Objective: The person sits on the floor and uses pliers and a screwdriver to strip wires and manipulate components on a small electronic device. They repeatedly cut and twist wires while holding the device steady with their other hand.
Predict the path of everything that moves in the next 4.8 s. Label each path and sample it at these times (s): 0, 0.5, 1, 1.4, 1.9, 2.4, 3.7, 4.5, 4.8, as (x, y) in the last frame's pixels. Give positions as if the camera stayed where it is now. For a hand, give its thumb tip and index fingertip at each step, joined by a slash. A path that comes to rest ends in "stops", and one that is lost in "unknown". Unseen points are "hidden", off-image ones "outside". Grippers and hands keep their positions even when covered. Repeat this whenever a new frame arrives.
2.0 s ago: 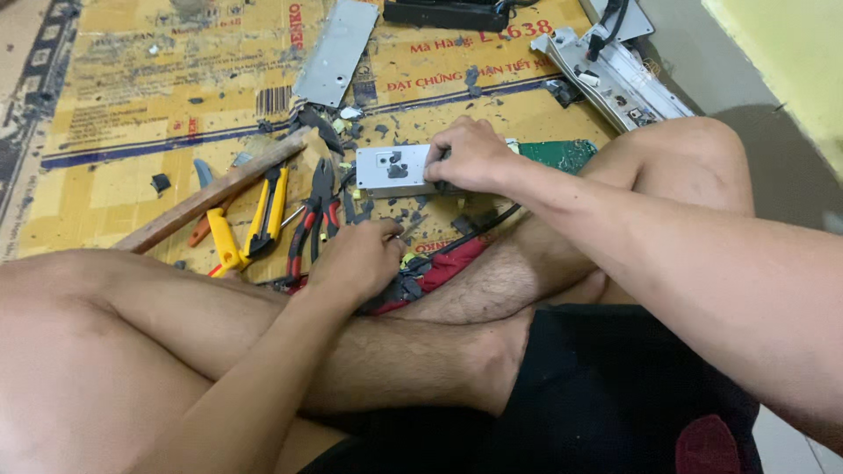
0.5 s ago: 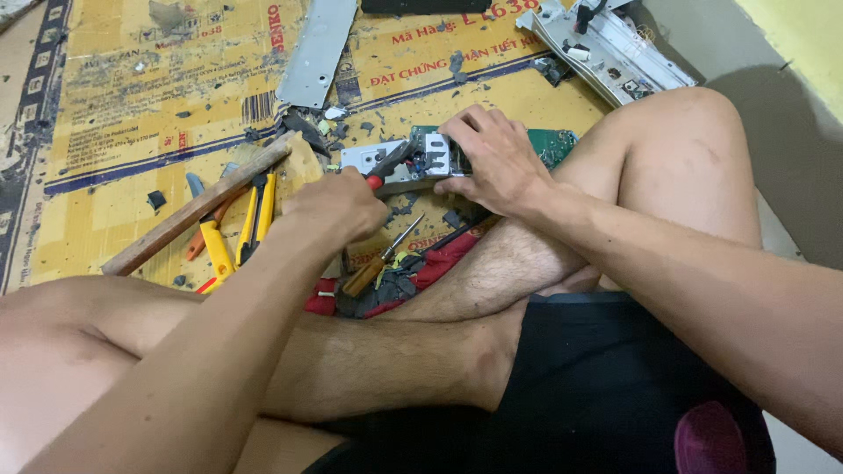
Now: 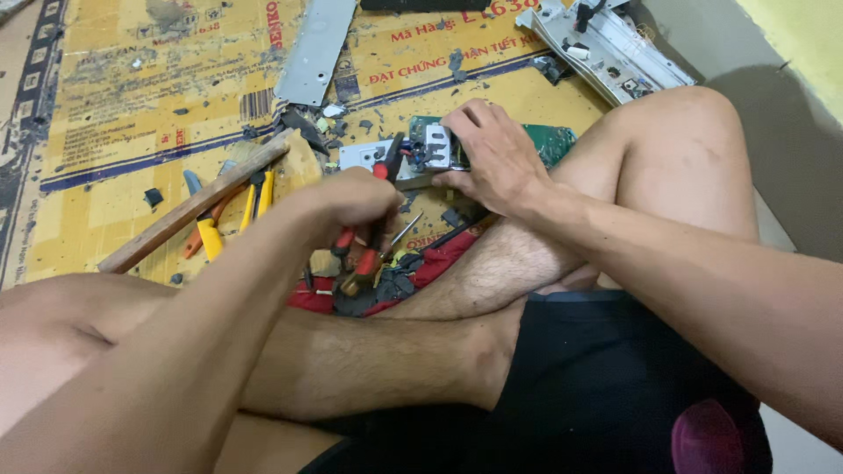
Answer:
red and black pliers: (378, 191) (389, 185) (407, 194) (392, 194) (342, 196) (331, 210) (338, 246) stops
amber-handled screwdriver: (379, 255) (379, 255) (379, 255) (379, 255) (379, 255) (379, 255) (374, 186) hidden hidden
left hand: (391, 220)/(387, 212) (415, 195)/(411, 209) (423, 220)/(422, 229) (396, 217)/(388, 233) (348, 214)/(342, 232) (347, 232)/(311, 224) (387, 197)/(398, 194) (398, 156)/(397, 157) (442, 146)/(431, 166)
right hand: (442, 180)/(445, 131) (432, 152)/(447, 120) (443, 141)/(446, 133) (442, 156)/(426, 143) outside/(606, 20) (424, 171)/(440, 137) (408, 180)/(430, 139) (423, 182)/(433, 140) (429, 174)/(437, 154)

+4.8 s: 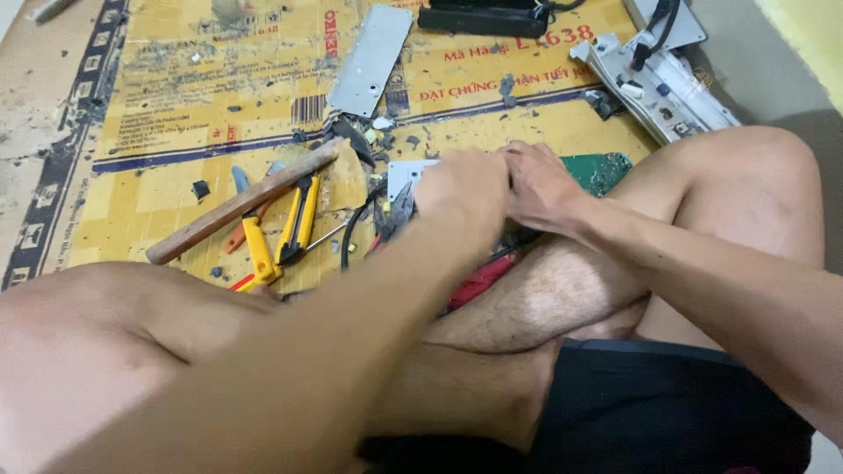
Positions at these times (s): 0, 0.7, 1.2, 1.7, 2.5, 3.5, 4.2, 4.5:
left hand: (499, 175)/(483, 192) (456, 199)/(456, 200) (420, 182)/(425, 175) (453, 192)/(469, 192) (460, 165)/(459, 158) (464, 159)/(451, 168) (458, 160)/(437, 175) (477, 158)/(476, 153)
right hand: (478, 199)/(487, 179) (469, 201)/(489, 165) (479, 208)/(486, 165) (467, 212)/(487, 168) (463, 212)/(490, 170) (480, 208)/(497, 169) (470, 224)/(491, 157) (473, 222)/(483, 160)

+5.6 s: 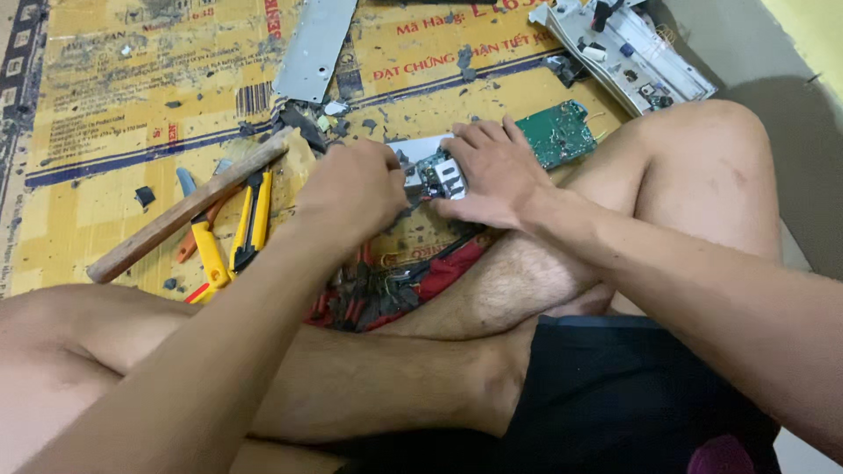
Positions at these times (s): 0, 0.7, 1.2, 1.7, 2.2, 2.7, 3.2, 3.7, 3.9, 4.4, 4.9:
amber-handled screwdriver: (406, 188) (410, 167) (408, 161) (414, 160) hidden hidden hidden (419, 180) stops
left hand: (404, 175)/(395, 177) (403, 167)/(412, 166) (396, 168)/(398, 180) (412, 158)/(404, 169) (409, 165)/(397, 170) (478, 118)/(457, 135) (495, 170)/(481, 132) (419, 185)/(420, 190) (406, 189)/(414, 187) (407, 190)/(416, 189) (410, 185)/(422, 181)
right hand: (427, 207)/(443, 145) (415, 190)/(445, 135) (416, 191)/(449, 140) (421, 186)/(447, 132) (411, 186)/(446, 135) (456, 173)/(457, 152) (457, 183)/(458, 141) (426, 190)/(448, 132) stops

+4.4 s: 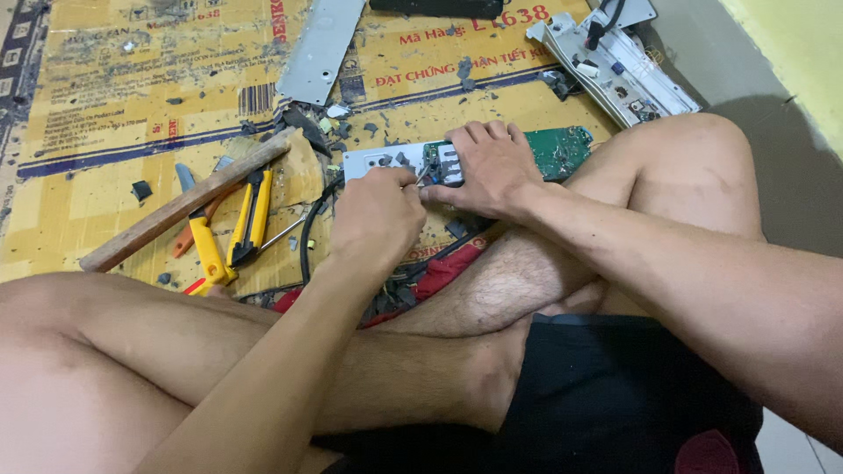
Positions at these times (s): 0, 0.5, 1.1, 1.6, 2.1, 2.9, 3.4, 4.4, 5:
amber-handled screwdriver: (416, 184) (417, 183) (399, 169) (420, 173) (403, 181) (375, 194) (417, 163) hidden hidden
green circuit board with transformer: (507, 158) (506, 156) (507, 155) (507, 157) (513, 158) (514, 149) (513, 153) (524, 152) (525, 144)
left hand: (409, 191)/(417, 190) (412, 186)/(423, 183) (408, 184)/(419, 180) (409, 175)/(425, 175) (448, 137)/(445, 141) (384, 210)/(387, 198) (405, 158)/(417, 158) (434, 151)/(411, 145) (438, 162)/(437, 167)
right hand: (424, 189)/(449, 138) (424, 189)/(448, 138) (423, 186)/(449, 137) (423, 189)/(448, 139) (441, 190)/(455, 144) (457, 195)/(462, 121) (447, 192)/(472, 146) (442, 184)/(470, 142) (456, 168)/(476, 142)

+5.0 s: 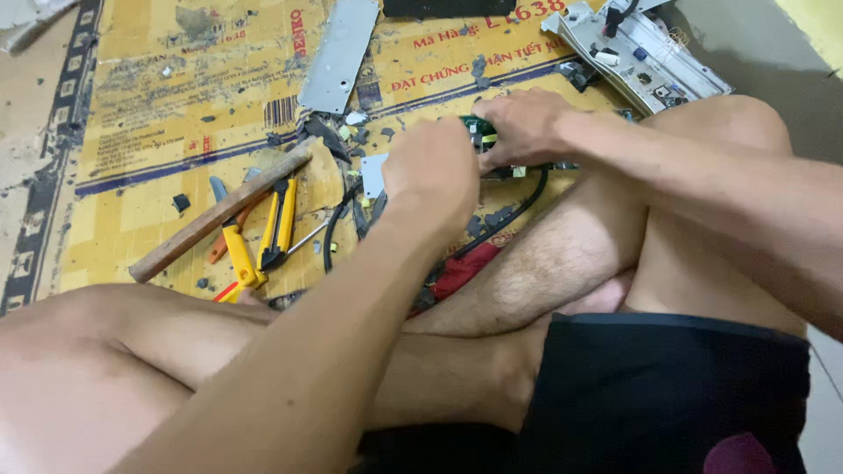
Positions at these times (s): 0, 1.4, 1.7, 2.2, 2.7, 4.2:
amber-handled screwdriver: hidden (436, 157) (436, 155) (436, 158) (440, 154) (432, 212)
green circuit board with transformer: (537, 138) (530, 124) (529, 119) (531, 117) (527, 117) (508, 172)
left hand: (448, 161)/(448, 166) (442, 184)/(451, 170) (452, 185)/(448, 170) (454, 178)/(454, 171) (457, 167)/(455, 188) (441, 208)/(432, 231)
right hand: (469, 166)/(488, 139) (426, 101)/(461, 132) (428, 104)/(456, 128) (421, 108)/(455, 125) (424, 100)/(459, 124) (476, 124)/(470, 131)

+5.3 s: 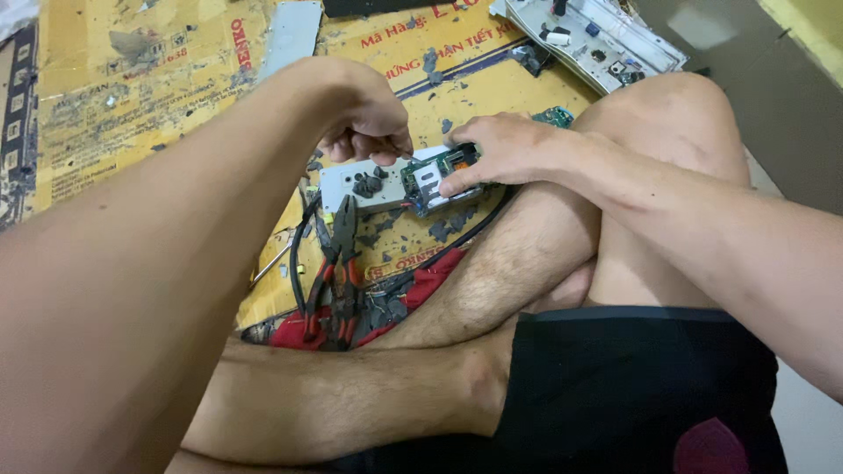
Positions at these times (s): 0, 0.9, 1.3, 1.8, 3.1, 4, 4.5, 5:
amber-handled screwdriver: (387, 150) (385, 160) (392, 166) (381, 171) (395, 177) (393, 175) (392, 173) (401, 174)
green circuit board with transformer: (487, 161) (484, 162) (486, 163) (483, 164) (472, 172) (482, 171) stops
left hand: (397, 149)/(396, 159) (410, 156)/(382, 166) (392, 168)/(400, 165) (378, 171)/(386, 177) (388, 184)/(405, 193) (384, 196)/(379, 188) (394, 176)/(403, 178) (393, 168)/(406, 166)
right hand: (434, 191)/(449, 147) (437, 193)/(444, 142) (429, 194)/(443, 143) (426, 189)/(443, 146) (399, 119)/(403, 138) (425, 165)/(443, 138) (426, 156)/(431, 161) (427, 157)/(427, 157)

